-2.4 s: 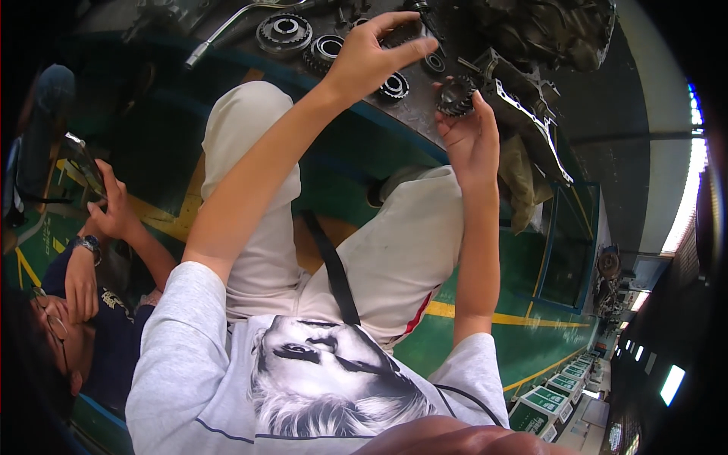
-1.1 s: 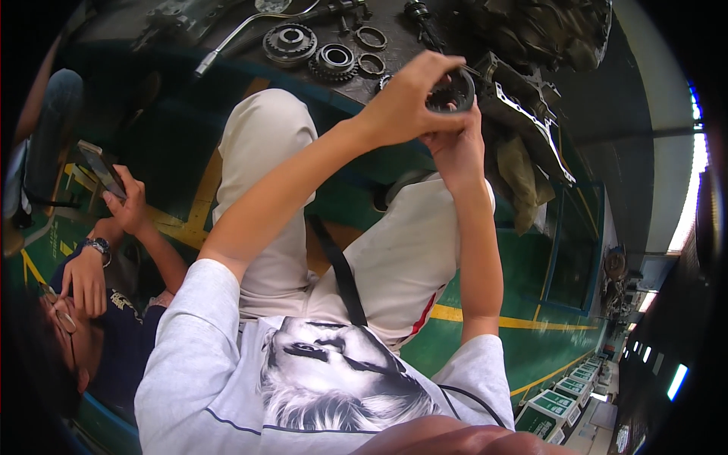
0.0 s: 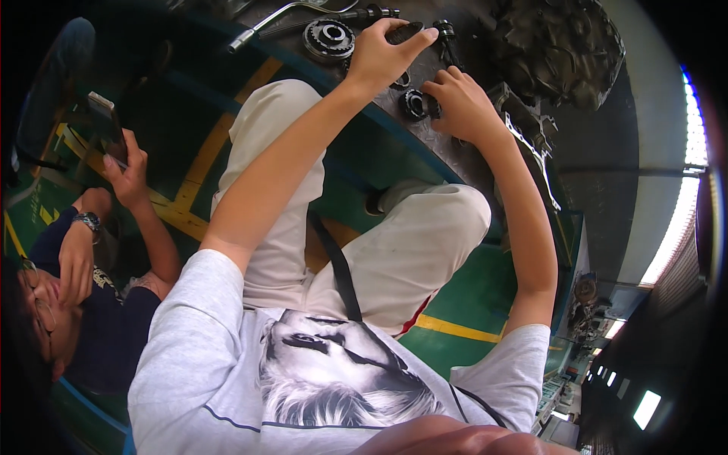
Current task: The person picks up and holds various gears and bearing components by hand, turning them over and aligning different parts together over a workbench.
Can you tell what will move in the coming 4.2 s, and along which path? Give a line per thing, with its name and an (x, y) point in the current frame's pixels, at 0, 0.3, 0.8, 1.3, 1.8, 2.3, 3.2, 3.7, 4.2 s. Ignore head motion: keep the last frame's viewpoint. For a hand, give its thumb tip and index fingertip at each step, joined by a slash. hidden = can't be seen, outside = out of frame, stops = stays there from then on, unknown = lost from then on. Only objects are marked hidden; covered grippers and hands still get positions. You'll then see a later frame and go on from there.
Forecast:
large internally splined sleeve ring: (404, 32) (409, 32) (409, 33) (401, 30) (399, 35) (398, 32) (389, 27) (393, 29) (387, 29)
small dark helical gear: (435, 106) (431, 102) (432, 100) (456, 93) (450, 107) (452, 120) stops
small dark spacer ring: hidden hidden hidden hidden hidden hidden (472, 129) (444, 110) (466, 98)
left hand: (433, 36)/(410, 29) (435, 36)/(412, 27) (436, 39)/(412, 30) (429, 31)/(409, 27) (426, 33)/(414, 37) (423, 29)/(415, 38) (414, 22)/(409, 35) (416, 25)/(411, 35) (409, 23)/(405, 34)
right hand: (441, 120)/(428, 88) (435, 120)/(422, 89) (426, 117)/(417, 81) (445, 112)/(455, 82) (439, 115)/(456, 101) (439, 127)/(456, 112) (464, 138)/(472, 123) (431, 116)/(436, 101) (457, 108)/(464, 97)

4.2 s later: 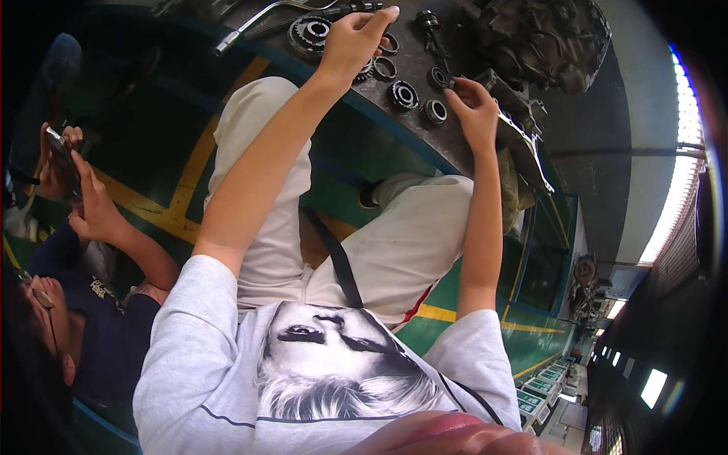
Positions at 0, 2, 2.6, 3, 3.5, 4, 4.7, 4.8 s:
large internally splined sleeve ring: (369, 23) (371, 19) (335, 11) (339, 11) (323, 7) stops
toothed hub gear with bright rim: (403, 96) (403, 96) (403, 96) (403, 96) (403, 95) (368, 53) stops
small dark spacer ring: (452, 85) (452, 105) (463, 126) (461, 127) (453, 120) (443, 111) stops
left hand: (390, 15)/(386, 26) (371, 0)/(374, 13) outside/(364, 3) outside/(364, 4) outside stops
right hand: (443, 96)/(449, 84) (449, 109)/(454, 97) (453, 125)/(459, 118) (450, 125)/(458, 118) (389, 102)/(408, 79) (352, 64)/(369, 35) (347, 68)/(361, 33) (353, 65)/(372, 31)

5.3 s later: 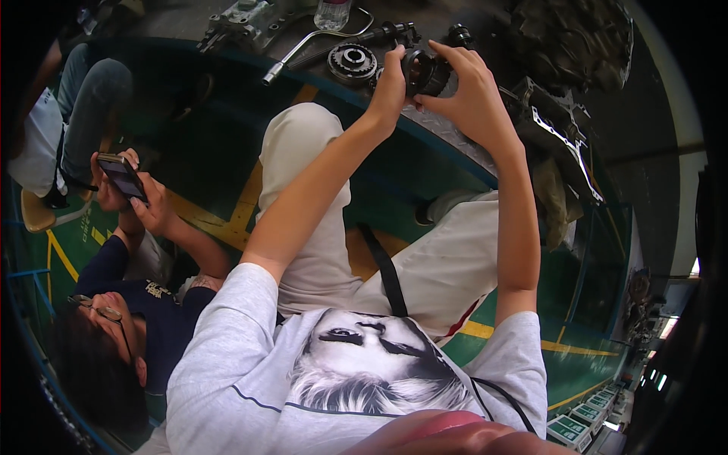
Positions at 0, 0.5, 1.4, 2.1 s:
toothed hub gear with bright rim: (433, 75) (428, 79) (431, 81) (432, 90)
left hand: (394, 44)/(430, 67) (394, 50)/(433, 69) (400, 57)/(442, 68) (396, 62)/(439, 74)

